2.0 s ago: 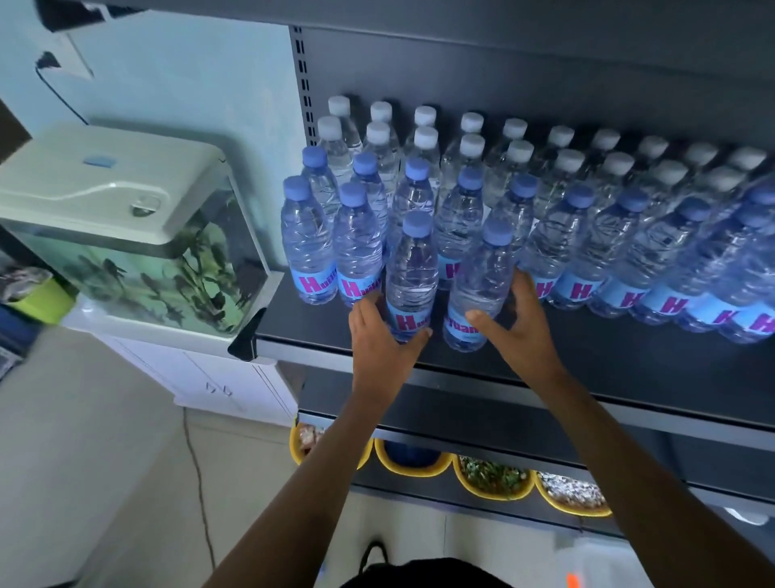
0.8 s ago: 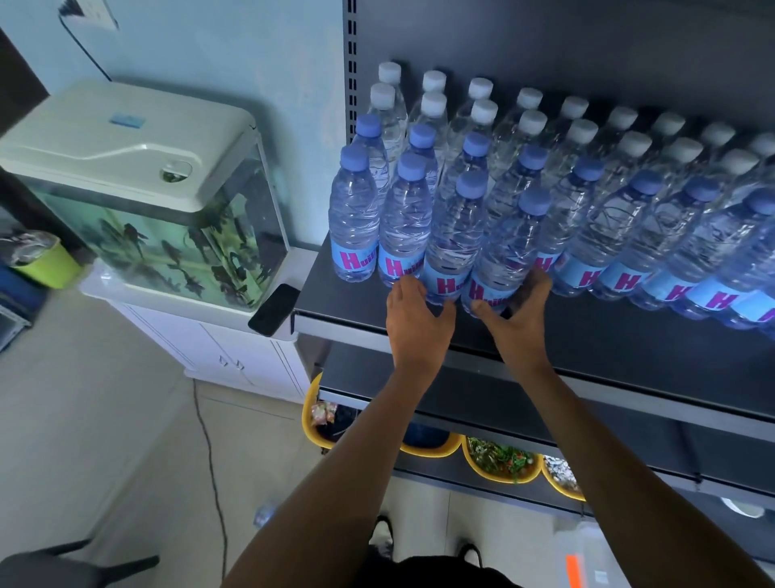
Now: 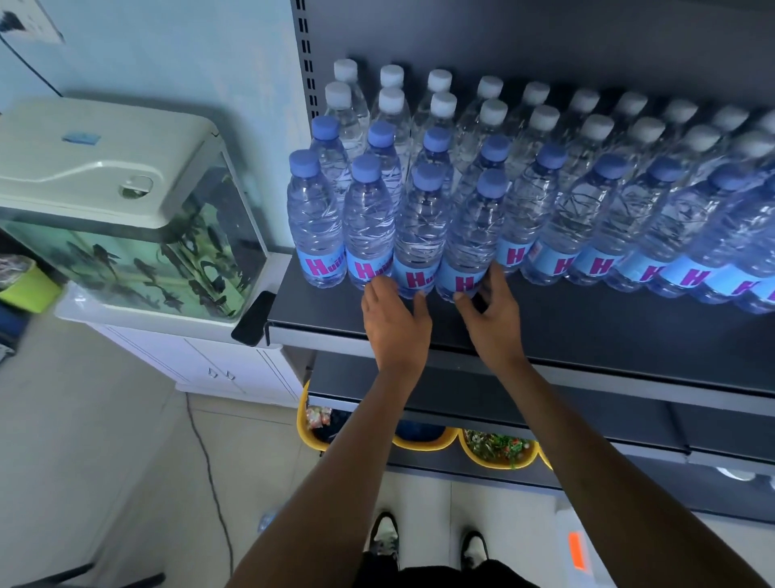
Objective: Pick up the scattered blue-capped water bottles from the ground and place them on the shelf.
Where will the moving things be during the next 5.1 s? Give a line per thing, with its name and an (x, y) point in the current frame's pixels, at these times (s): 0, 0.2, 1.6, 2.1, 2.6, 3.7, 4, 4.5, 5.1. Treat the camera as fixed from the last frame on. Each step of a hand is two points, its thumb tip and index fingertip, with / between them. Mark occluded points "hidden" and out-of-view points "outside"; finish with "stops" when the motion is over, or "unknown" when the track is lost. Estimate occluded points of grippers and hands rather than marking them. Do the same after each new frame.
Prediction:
blue-capped water bottle: (266, 521) (266, 521) (266, 521) (266, 521) (293, 532) (309, 573) (297, 555) (229, 505) (311, 325)
blue-capped water bottle: hidden hidden (310, 519) (310, 519) (308, 517) (341, 533) (326, 529) (277, 473) (403, 329)
left hand: (419, 294)/(399, 292) (418, 292)/(398, 288) (336, 583)/outside (302, 551)/(283, 550) (295, 542)/(285, 518) (324, 576)/(306, 586) (316, 550)/(306, 565) (243, 505)/(239, 505) (329, 347)/(291, 314)
right hand: (456, 292)/(475, 254) (451, 291)/(476, 251) (382, 534)/(377, 502) (329, 523)/(310, 515) (317, 523)/(304, 520) (343, 546)/(350, 527) (328, 543)/(335, 532) (280, 488)/(286, 478) (440, 320)/(415, 284)

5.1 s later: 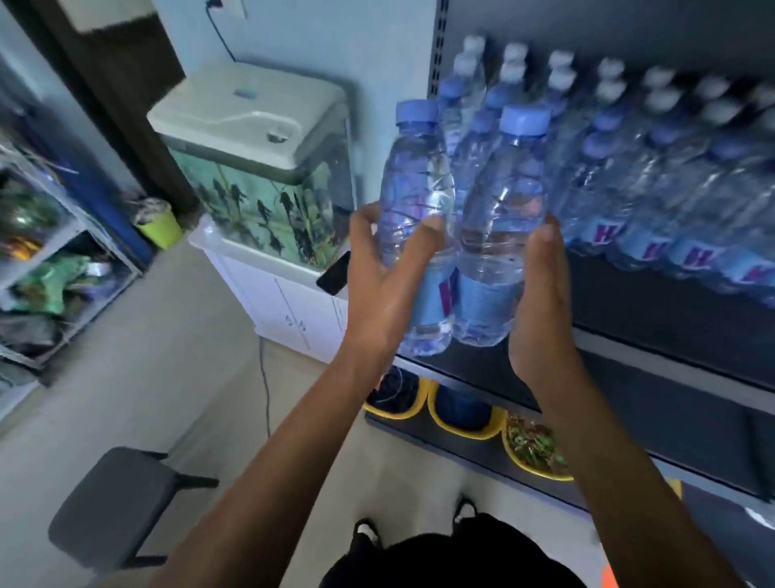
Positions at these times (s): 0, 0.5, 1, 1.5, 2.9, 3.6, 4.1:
blue-capped water bottle: (417, 230) (622, 230) (668, 242) (629, 251) (597, 227) (601, 225) (604, 227)
blue-capped water bottle: (499, 228) (684, 249) (708, 259) (708, 260) (652, 243) stops
left hand: (440, 227)/(406, 213) (653, 237)/(613, 209) (678, 260)/(670, 213) (623, 318)/(591, 276) (588, 286)/(563, 275) (586, 289)/(562, 270) (587, 287)/(563, 258)
right hand: (537, 208)/(514, 199) (670, 249)/(684, 226) (706, 266)/(714, 235) (753, 276)/(752, 250) (633, 289)/(665, 253) (633, 286)/(663, 255) (631, 286)/(662, 266)

